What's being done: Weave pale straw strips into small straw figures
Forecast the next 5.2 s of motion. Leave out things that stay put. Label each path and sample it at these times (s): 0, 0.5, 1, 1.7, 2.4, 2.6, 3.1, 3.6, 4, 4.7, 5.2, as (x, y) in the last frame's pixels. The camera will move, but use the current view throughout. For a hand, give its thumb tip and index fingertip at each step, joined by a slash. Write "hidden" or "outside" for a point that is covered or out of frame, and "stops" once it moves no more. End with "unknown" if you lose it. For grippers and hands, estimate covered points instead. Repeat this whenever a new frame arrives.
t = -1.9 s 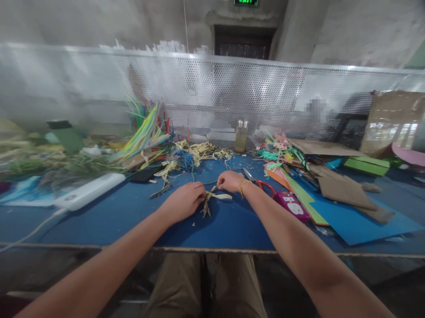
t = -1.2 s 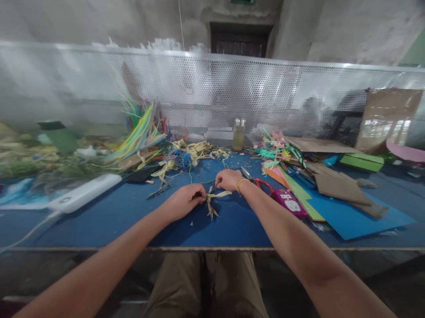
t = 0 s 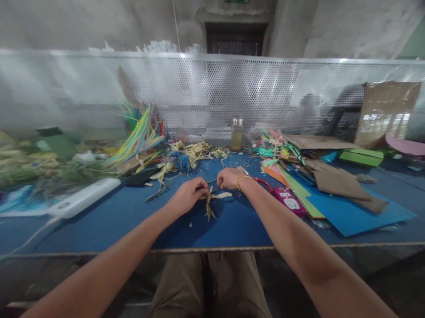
left hand: (208, 190)/(206, 190) (214, 188)/(208, 187) (215, 187)/(208, 188) (215, 187)/(206, 189) (216, 189)/(206, 188) (216, 191)/(206, 188) (211, 191)/(208, 188) (207, 189)/(208, 190) (208, 188)/(210, 187) (208, 187)/(206, 187) (200, 190)/(197, 191)
right hand: (223, 188)/(220, 189) (212, 183)/(209, 183) (214, 184)/(214, 184) (215, 186)/(211, 182) (216, 190)/(215, 191) (215, 192)/(216, 192) (213, 192)/(213, 191) (215, 189)/(213, 189) (214, 189)/(212, 190) (212, 187)/(211, 187) (225, 189)/(222, 190)

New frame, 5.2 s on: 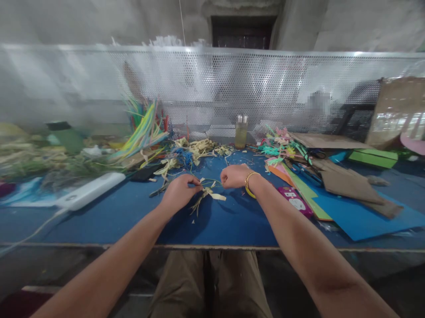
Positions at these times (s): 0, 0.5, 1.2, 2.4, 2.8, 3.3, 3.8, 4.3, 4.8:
pale straw figure: (205, 193) (208, 193) (201, 180) (205, 170) (205, 172) (208, 170) (193, 161) (201, 154) (203, 152)
thin green string: (211, 181) (211, 180) (206, 175) hidden hidden hidden (216, 162) (210, 181) (219, 176)
left hand: (203, 187)/(200, 188) (201, 193)/(200, 195) (201, 168)/(194, 171) (209, 168)/(205, 173) (210, 171)/(205, 178) (212, 172)/(208, 177) (201, 162)/(195, 164) (210, 160)/(202, 159) (212, 159)/(209, 154)
right hand: (228, 187)/(226, 188) (229, 182)/(228, 183) (202, 180)/(210, 179) (211, 168)/(213, 161) (211, 170)/(212, 161) (213, 166)/(213, 155) (233, 152)/(234, 151) (205, 168)/(211, 157) (217, 158)/(218, 163)

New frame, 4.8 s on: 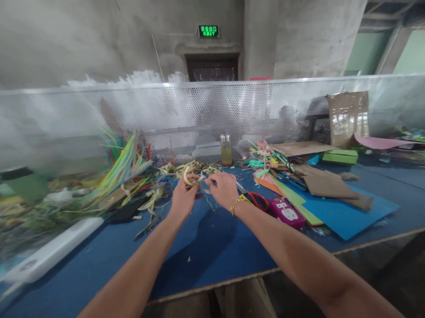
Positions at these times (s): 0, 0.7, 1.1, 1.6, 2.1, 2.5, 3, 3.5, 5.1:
pale straw figure: (191, 178) (193, 185) (192, 187) (200, 190) (201, 191) (201, 191) (199, 186) (198, 187) (195, 187)
thin green string: (211, 201) (207, 201) (212, 204) (215, 204) (215, 204) (213, 204) (210, 202) (205, 202) (202, 204)
left hand: (202, 184)/(198, 179) (202, 190)/(201, 187) (202, 184)/(202, 187) (207, 195)/(204, 186) (204, 190)/(204, 187) (204, 188)/(203, 187) (200, 183)/(195, 184) (199, 183)/(192, 180) (199, 186)/(196, 186)
right hand: (206, 182)/(208, 187) (206, 180)/(206, 188) (209, 178)/(208, 185) (210, 177)/(209, 182) (212, 177)/(211, 180) stops

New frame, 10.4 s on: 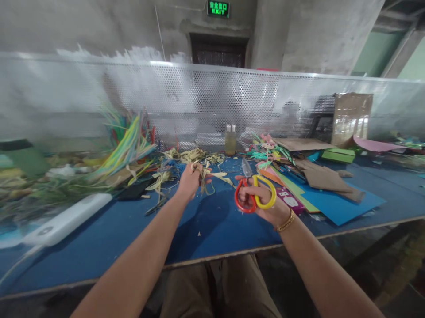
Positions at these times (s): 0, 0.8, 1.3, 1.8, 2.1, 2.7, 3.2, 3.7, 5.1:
pale straw figure: (203, 173) (202, 169) (203, 170) (203, 169) (203, 169) (188, 161) (195, 160) (218, 160) (227, 160)
thin green string: (209, 188) (207, 188) hidden hidden hidden (202, 196) (202, 196) (202, 196) hidden
red and yellow scissors: (252, 187) (222, 204) (219, 201) (217, 199) (218, 199) (235, 180) (243, 190) (253, 196) (253, 196)
left hand: (203, 167)/(202, 167) (205, 165)/(203, 166) (207, 167)/(204, 168) (207, 166)/(204, 169) (207, 166)/(204, 168) (194, 167)/(192, 159) (200, 167)/(199, 165) (213, 178)/(209, 170) unknown
right hand: (244, 190)/(238, 181) (217, 191)/(210, 200) (215, 188)/(209, 195) (214, 185)/(208, 194) (213, 188)/(208, 197) (233, 185)/(238, 174) (244, 184)/(247, 184) (219, 159)/(221, 162) (230, 160)/(230, 164)

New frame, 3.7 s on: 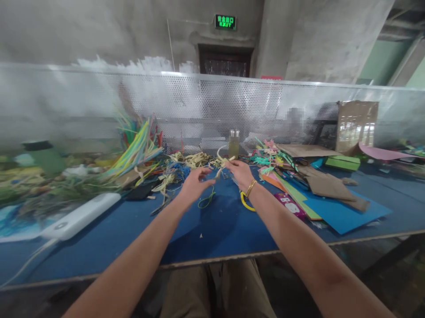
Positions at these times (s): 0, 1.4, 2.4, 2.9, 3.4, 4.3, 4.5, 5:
pale straw figure: (222, 164) (231, 164) (227, 168) (222, 168) (218, 177) (211, 174) stops
right hand: (223, 164)/(225, 166) (233, 165)/(233, 168) (230, 169)/(230, 172) (224, 171)/(225, 172) (217, 177)/(215, 172) (215, 177)/(218, 181) (217, 175)/(220, 180) (222, 168)/(221, 170)

